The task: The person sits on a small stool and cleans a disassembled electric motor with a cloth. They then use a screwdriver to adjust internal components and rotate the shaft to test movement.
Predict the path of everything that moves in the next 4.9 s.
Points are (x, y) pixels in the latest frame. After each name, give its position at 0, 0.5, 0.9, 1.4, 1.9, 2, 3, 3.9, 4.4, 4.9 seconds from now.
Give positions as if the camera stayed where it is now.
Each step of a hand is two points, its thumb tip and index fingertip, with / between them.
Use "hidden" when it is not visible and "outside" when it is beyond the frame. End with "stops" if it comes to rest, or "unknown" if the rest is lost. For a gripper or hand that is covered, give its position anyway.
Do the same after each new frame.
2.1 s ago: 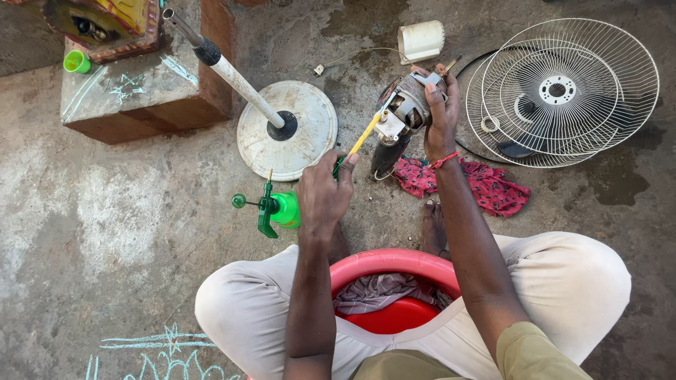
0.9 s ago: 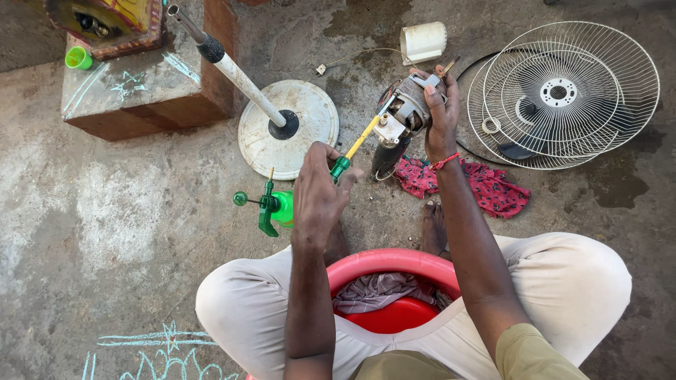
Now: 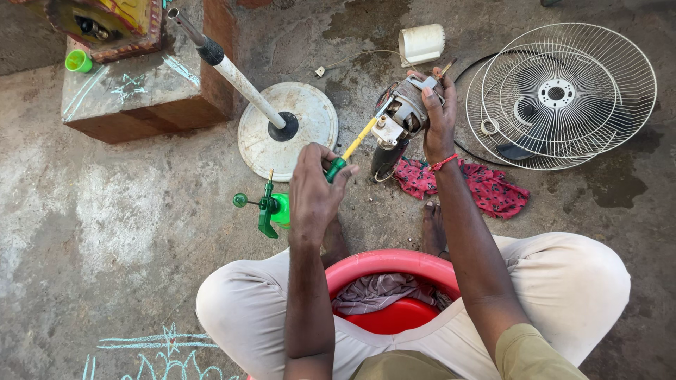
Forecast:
left hand: (364, 163)/(333, 161) (358, 165)/(332, 163) (361, 164)/(335, 160) (356, 163)/(331, 164) (348, 160)/(331, 167) (342, 158)/(331, 167) (347, 158)/(329, 164) (340, 157)/(326, 168) (353, 163)/(328, 162) (359, 169)/(328, 163)
right hand: (429, 91)/(436, 70) (430, 92)/(437, 70) (430, 90)/(438, 69) (430, 91)/(438, 70) (428, 89)/(439, 65) (420, 93)/(458, 60) (418, 94)/(434, 79) (416, 94)/(416, 75) stops

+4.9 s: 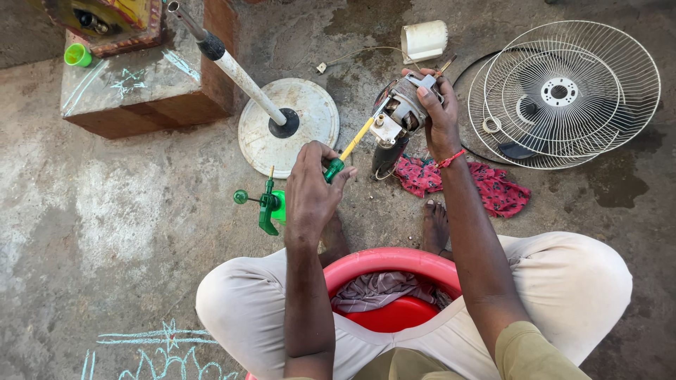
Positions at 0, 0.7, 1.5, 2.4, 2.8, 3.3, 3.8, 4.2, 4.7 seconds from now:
left hand: (362, 166)/(331, 160) (335, 150)/(325, 162) (340, 155)/(327, 160) (338, 151)/(327, 158) (341, 152)/(324, 160) (341, 154)/(331, 165) (346, 162)/(330, 160) (334, 151)/(327, 161) (340, 153)/(324, 156)

